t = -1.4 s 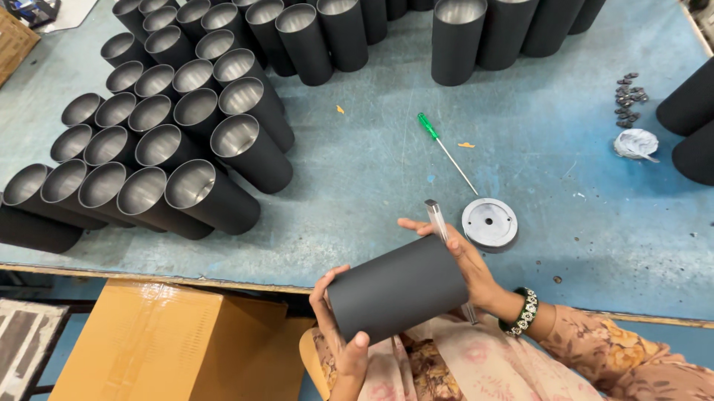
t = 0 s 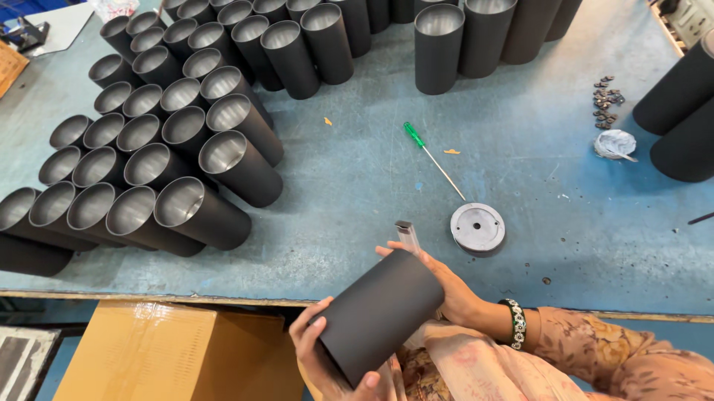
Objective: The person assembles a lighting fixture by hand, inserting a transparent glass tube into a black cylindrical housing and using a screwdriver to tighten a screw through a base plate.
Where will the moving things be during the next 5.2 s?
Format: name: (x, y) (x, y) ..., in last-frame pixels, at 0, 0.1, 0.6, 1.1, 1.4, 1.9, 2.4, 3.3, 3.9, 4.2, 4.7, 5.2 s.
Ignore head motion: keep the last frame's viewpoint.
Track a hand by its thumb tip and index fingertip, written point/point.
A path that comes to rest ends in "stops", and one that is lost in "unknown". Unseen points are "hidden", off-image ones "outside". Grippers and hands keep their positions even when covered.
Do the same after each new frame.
black cylindrical housing: (377, 316) (380, 313) (377, 307) (397, 304) (400, 307) (390, 304) (449, 227) (379, 210) (469, 104) (477, 85) (471, 94) (471, 94)
long shiny metal bar tool: (417, 267) (421, 267) (413, 318) (454, 281) (447, 280) (435, 301) (498, 194) (545, 178) (550, 179) (550, 180) (538, 189) (538, 184)
black round base plate with holes: hidden hidden hidden hidden hidden (438, 291) (505, 212) (483, 223) stops
left hand: (370, 366)/(315, 312) (372, 360)/(320, 306) (327, 310)/(348, 278) (352, 336)/(335, 286) (379, 346)/(339, 288) (336, 309)/(352, 281) (403, 236)/(385, 214) (388, 217)/(345, 179) (494, 112)/(487, 64) (495, 109)/(487, 65) (394, 262)/(392, 251) (272, 183)/(256, 170)
right hand: (423, 252)/(387, 244) (428, 252)/(393, 244) (431, 321)/(404, 293) (457, 268)/(426, 234) (443, 262)/(412, 258) (438, 294)/(420, 266) (500, 206)/(499, 185) (549, 161)/(530, 155) (563, 157)/(542, 153) (562, 159)/(539, 155) (551, 163)/(523, 165) (553, 161)/(526, 161)

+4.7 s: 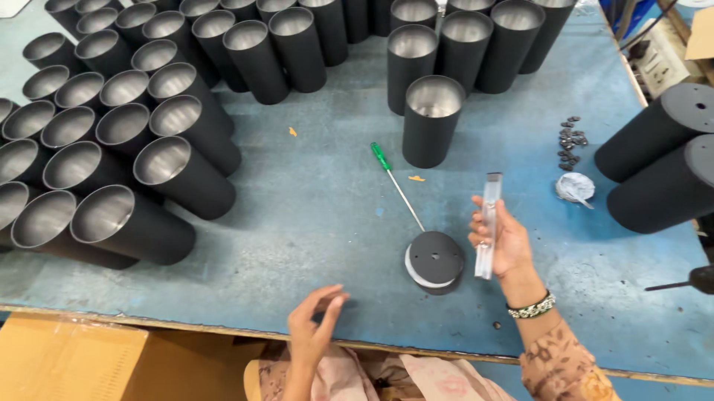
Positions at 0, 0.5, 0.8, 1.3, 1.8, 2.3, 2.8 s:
black cylindrical housing: (184, 178) (184, 178) (184, 178) (193, 187) (285, 303) (350, 317) (365, 336)
long shiny metal bar tool: (489, 225) (490, 219) (489, 216) (489, 205) (479, 229) (421, 296) (420, 292)
left hand: (339, 295)/(339, 283) (203, 207)/(184, 192) (198, 142)/(145, 113) (236, 203)/(208, 153) (237, 335)/(213, 287) (287, 344)/(298, 298) (312, 359)/(309, 302)
right hand: (503, 201)/(477, 200) (505, 199)/(480, 195) (506, 196)/(480, 192) (509, 192)/(482, 181) (492, 225)/(471, 200) (427, 295)/(408, 273) (430, 317)/(419, 285)

